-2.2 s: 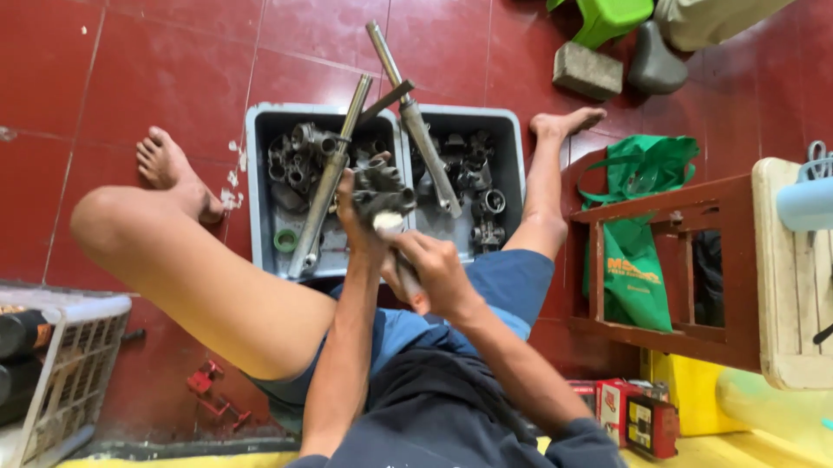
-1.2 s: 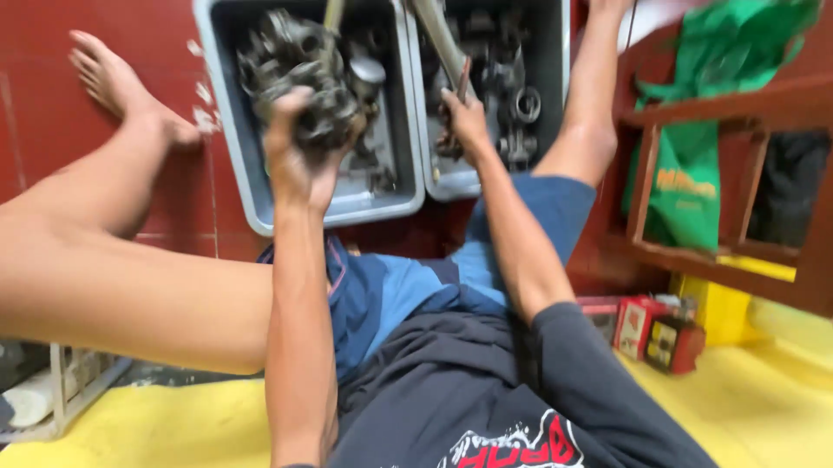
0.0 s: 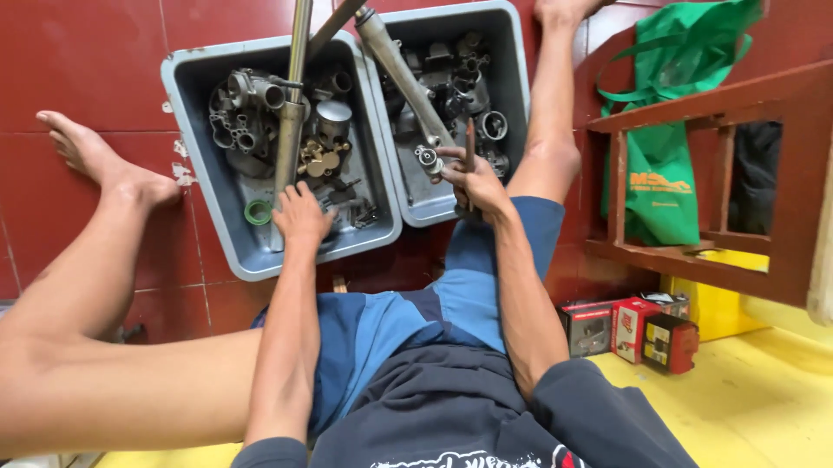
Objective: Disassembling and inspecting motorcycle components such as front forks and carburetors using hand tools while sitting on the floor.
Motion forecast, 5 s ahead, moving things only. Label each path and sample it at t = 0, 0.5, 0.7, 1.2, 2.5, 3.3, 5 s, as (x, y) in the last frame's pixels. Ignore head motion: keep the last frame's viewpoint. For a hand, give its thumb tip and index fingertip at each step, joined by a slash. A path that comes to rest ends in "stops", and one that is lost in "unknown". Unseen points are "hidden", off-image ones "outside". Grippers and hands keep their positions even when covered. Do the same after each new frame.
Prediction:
hammer with orange-tipped handle: (469, 166) (523, 267) (537, 299) (481, 301) (496, 368) (554, 332) (432, 279)
small carburetor with yellow float: (431, 160) (440, 282) (399, 270) (402, 273) (427, 306) (405, 247) (359, 244)
left hand: (334, 216)/(301, 190) (450, 330)/(458, 277) (419, 285)/(410, 252) (373, 260)/(421, 269) (392, 292)/(440, 297) (359, 237)/(377, 198) (327, 206)/(378, 213)
right hand: (445, 178)/(438, 158) (479, 274)/(465, 240) (533, 263)/(494, 236) (408, 299)/(429, 254) (433, 316)/(454, 307) (543, 293)/(508, 276) (397, 253)/(393, 270)

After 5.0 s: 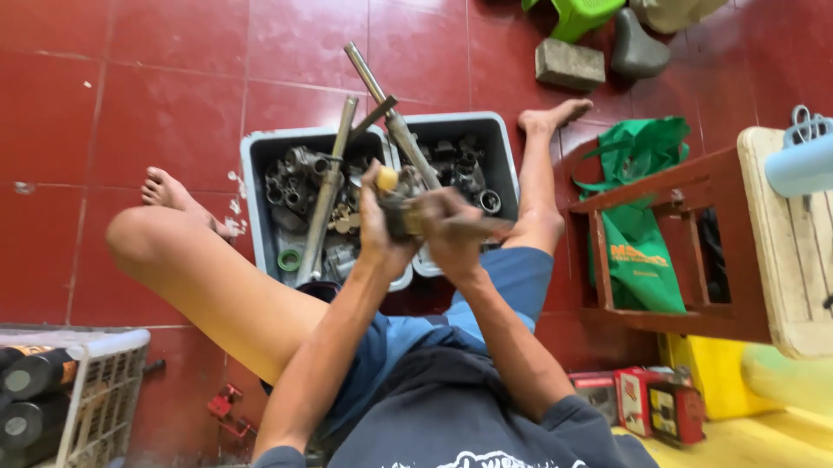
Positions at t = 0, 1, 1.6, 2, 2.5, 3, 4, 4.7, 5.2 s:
hammer with orange-tipped handle: (445, 224) (463, 220) (445, 237) (472, 238) (478, 206) (480, 176) (470, 222) (454, 212) (446, 204)
small carburetor with yellow float: (394, 195) (397, 206) (382, 204) (397, 204) (395, 176) (426, 148) (365, 260) hidden hidden
left hand: (377, 163)/(409, 173) (393, 186)/(420, 158) (366, 184)/(418, 152) (391, 186)/(420, 162) (406, 188)/(409, 159) (421, 161)/(425, 145) (352, 292)/(352, 256) (333, 274)/(331, 274) (437, 196)/(432, 181)
right hand: (421, 201)/(417, 217) (457, 185)/(443, 201) (417, 211)/(417, 222) (421, 211)/(420, 213) (444, 204)/(446, 202) (444, 167)/(447, 167) (451, 213)/(451, 219) (448, 211)/(445, 215) (431, 210)/(443, 213)

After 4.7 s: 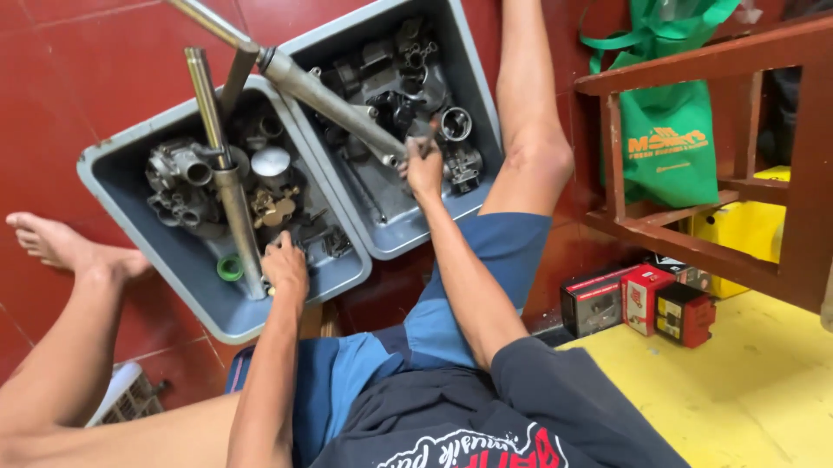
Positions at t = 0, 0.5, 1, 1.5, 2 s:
hammer with orange-tipped handle: (420, 146) (408, 127) (419, 130) (409, 97) (405, 109)
silver front fork leg: (228, 182) (228, 182) (228, 182) (242, 189) (234, 151)
silver front fork leg: (297, 82) (297, 82) (307, 71) (318, 89) (318, 95)
left hand: (294, 256)/(293, 252) (381, 148)/(369, 118) (370, 159)/(366, 114) (231, 119)/(210, 95) (249, 113)/(240, 134)
right hand: (413, 140)/(411, 147) (389, 141)/(410, 134) (406, 149)/(424, 134) (420, 127)/(420, 94) (365, 149)/(358, 126)

